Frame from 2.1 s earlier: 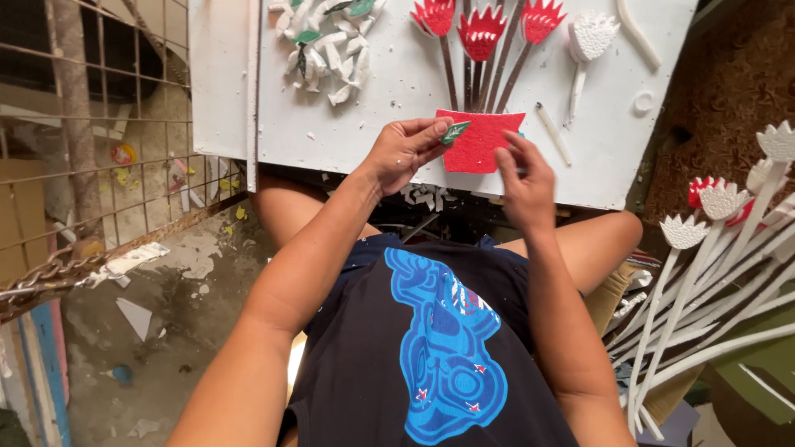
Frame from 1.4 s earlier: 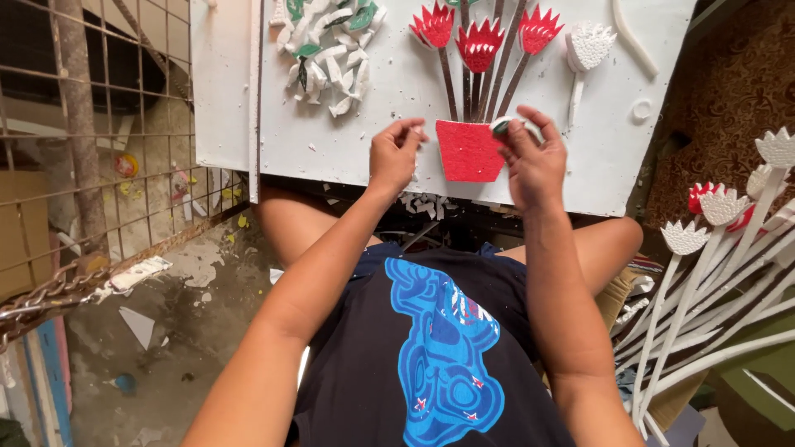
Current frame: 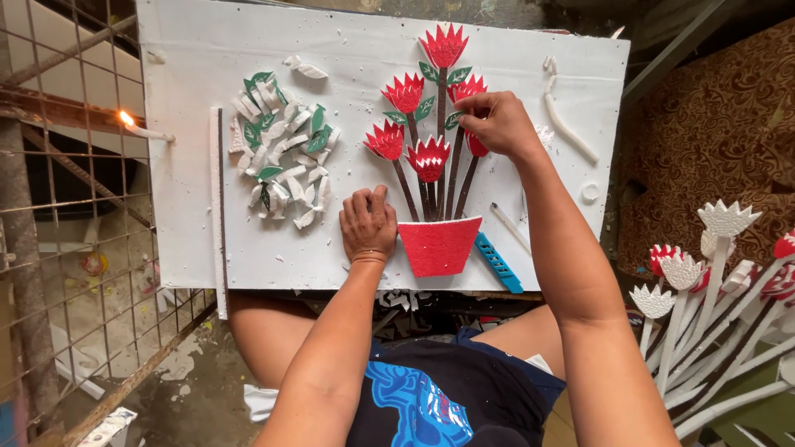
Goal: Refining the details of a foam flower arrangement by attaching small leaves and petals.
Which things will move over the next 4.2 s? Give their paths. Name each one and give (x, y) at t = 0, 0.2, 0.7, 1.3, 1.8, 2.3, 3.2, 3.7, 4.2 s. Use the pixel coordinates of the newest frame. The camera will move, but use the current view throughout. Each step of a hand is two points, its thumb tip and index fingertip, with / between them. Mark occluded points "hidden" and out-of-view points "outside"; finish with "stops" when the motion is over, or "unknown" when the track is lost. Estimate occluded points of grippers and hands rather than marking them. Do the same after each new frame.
small green foam leaf: (455, 119) (454, 118) (454, 118) (456, 119) (413, 258) (372, 255) (407, 322) (366, 247) (364, 253)
blue utility knife: (497, 262) (497, 262) (497, 262) (497, 262) (497, 262) (497, 262) (521, 284) (413, 284) (412, 295)
left hand: (384, 205)/(384, 192) (384, 205)/(384, 192) (384, 205)/(384, 193) (383, 205)/(383, 192) (380, 204)/(385, 196) (351, 252)/(357, 245) (401, 315)/(403, 303) (375, 260)/(359, 238) (353, 257)/(370, 246)
right hand: (461, 117)/(456, 106) (464, 119)/(456, 105) (467, 119)/(455, 105) (468, 118)/(456, 103) (421, 259)/(413, 245) (438, 272)/(436, 250) (509, 305)/(524, 292) (413, 301)/(412, 291) (408, 313)/(413, 288)

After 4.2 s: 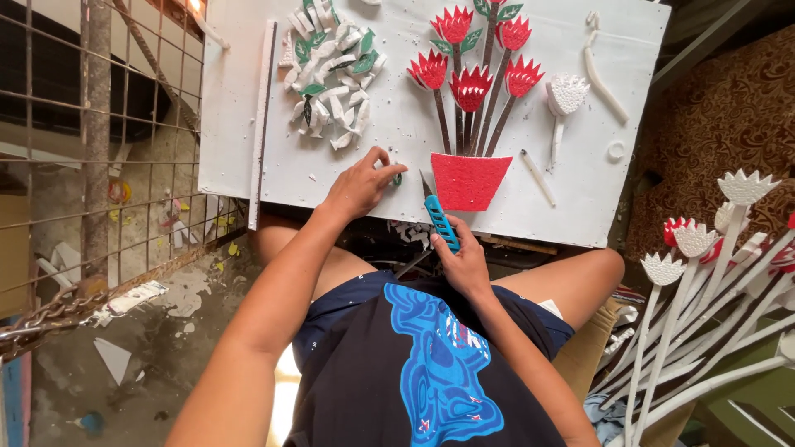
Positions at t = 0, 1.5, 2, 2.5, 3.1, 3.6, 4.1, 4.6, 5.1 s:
small green foam leaf: (396, 179) (396, 172) (396, 172) (396, 171) (397, 173) (392, 179) (394, 170) (396, 161) (395, 156)
blue utility knife: (440, 220) (414, 208) (413, 204) (412, 201) (411, 202) (433, 244) (461, 241) (437, 204) (426, 207)
left hand: (385, 182)/(402, 173) (396, 178)/(398, 169) (396, 178)/(399, 167) (397, 178)/(399, 168) (397, 178)/(400, 168) (399, 179)/(399, 166) (404, 187)/(412, 179) (385, 171)/(402, 159) (397, 163)/(390, 154)
right hand: (434, 237)/(440, 217) (416, 227)/(417, 202) (415, 225)/(415, 199) (414, 225)/(415, 198) (413, 223)/(415, 197) (433, 262)/(432, 236) (456, 255)/(450, 242) (429, 219)/(423, 213) (423, 225)/(419, 212)

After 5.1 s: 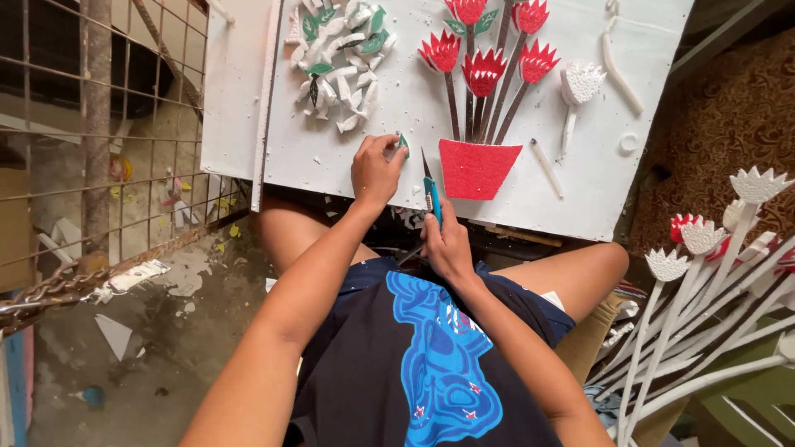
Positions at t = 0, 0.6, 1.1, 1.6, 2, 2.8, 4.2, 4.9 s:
small green foam leaf: (402, 144) (408, 148) (410, 146) (409, 146) (409, 144) (401, 142) (454, 158) (529, 47)
blue utility knife: (432, 197) (423, 180) (420, 177) (418, 175) (417, 173) (466, 217) hidden (531, 209)
left hand: (404, 152)/(397, 142) (406, 151)/(408, 140) (406, 151)/(409, 139) (406, 149)/(408, 139) (407, 149)/(407, 138) (401, 146)/(396, 137) (448, 150)/(456, 134) (424, 149)/(414, 130)
right hand: (429, 215)/(425, 202) (423, 202)/(426, 168) (420, 203)/(425, 166) (419, 203)/(425, 166) (417, 199)/(424, 162) (462, 235)/(468, 202) (462, 164)/(453, 144) (532, 54)/(522, 42)

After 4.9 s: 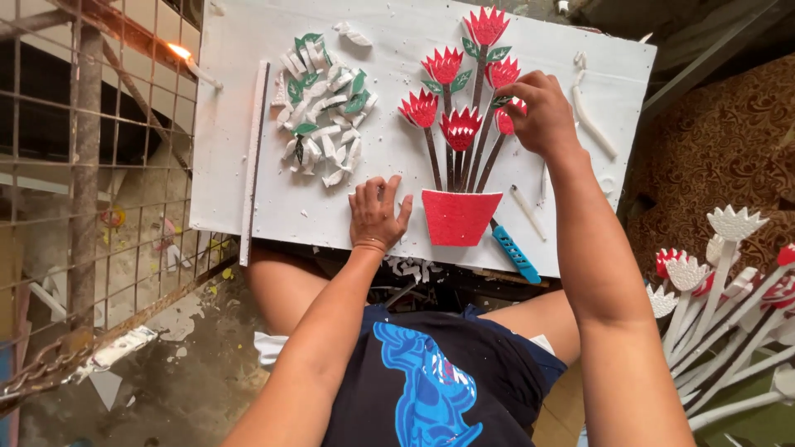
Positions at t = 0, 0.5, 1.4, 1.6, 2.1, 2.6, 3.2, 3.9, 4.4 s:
small green foam leaf: (502, 101) (489, 97) (492, 99) (491, 100) (489, 101) (486, 100) (500, 94) (395, 183) (389, 185)
left hand: (407, 197)/(397, 178) (411, 198)/(397, 177) (411, 198)/(397, 178) (412, 199)/(397, 178) (411, 199)/(396, 178) (410, 199)/(396, 178) (409, 198)/(396, 177) (389, 191)/(386, 182) (388, 190)/(384, 187)
right hand: (505, 107)/(495, 96) (493, 102)/(484, 90) (497, 103)/(488, 93) (499, 104)/(487, 95) (495, 104)/(486, 94) (491, 107)/(483, 93) (502, 100)/(496, 90) (396, 189)/(398, 177) (524, 213)/(532, 211)

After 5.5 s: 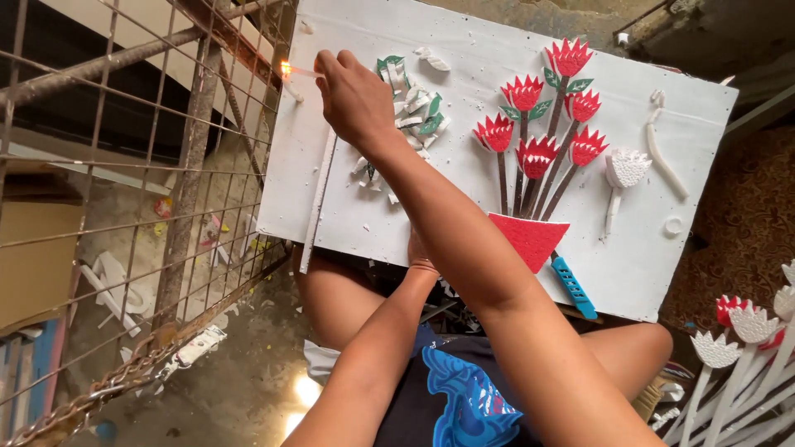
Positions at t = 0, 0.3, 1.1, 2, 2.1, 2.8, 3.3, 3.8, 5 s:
small green foam leaf: hidden hidden (453, 210) (455, 210) (456, 211) (455, 209) (452, 205) (546, 203) (560, 123)
white glue stick: (304, 72) (303, 71) (493, 196) (480, 206) (480, 206) (536, 211) (601, 236) (639, 254) (639, 254)
left hand: (440, 215)/(435, 203) (440, 214)/(436, 207) (455, 214)/(450, 207) (456, 213)/(451, 209) (456, 213)/(452, 210) (456, 213)/(452, 210) (452, 209)/(449, 204) (546, 203)/(548, 202) (552, 148)/(532, 132)
right hand: (320, 75)/(325, 76) (318, 72)/(327, 77) (492, 197)/(490, 190) (484, 204)/(480, 204) (486, 205)/(480, 207) (536, 216)/(533, 212) (590, 235)/(596, 230) (545, 225)/(567, 207) (571, 127)/(566, 119)

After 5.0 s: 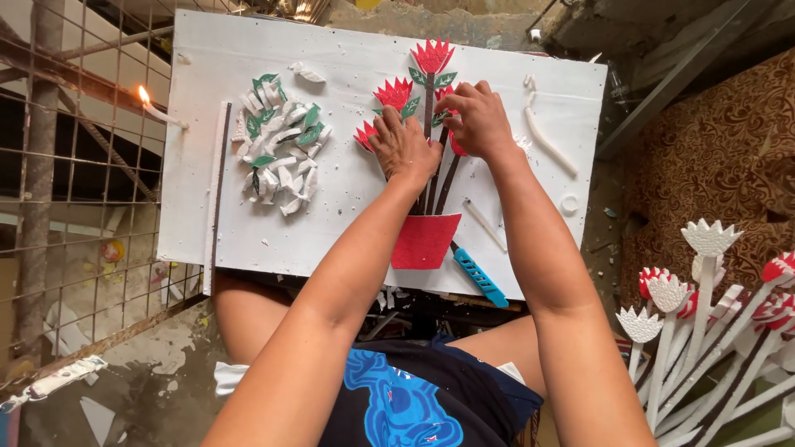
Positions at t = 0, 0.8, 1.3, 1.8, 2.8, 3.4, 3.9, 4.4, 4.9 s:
small green foam leaf: (440, 118) (438, 124) (436, 127) (435, 131) (433, 132) stops
left hand: (434, 142)/(413, 130) (434, 138)/(421, 134) (430, 138)/(419, 136) (428, 148)/(416, 144) (429, 145)/(416, 142) (424, 146)/(412, 139) (422, 147)/(408, 137) (390, 155)/(370, 138) (293, 220)/(291, 221)
right hand: (445, 119)/(438, 113) (443, 127)/(434, 116) (443, 129)/(434, 117) (441, 133)/(432, 120) (439, 135)/(435, 116) (423, 179)/(434, 179) (426, 178)/(431, 182) (467, 198)/(472, 206) (526, 256)/(516, 274)

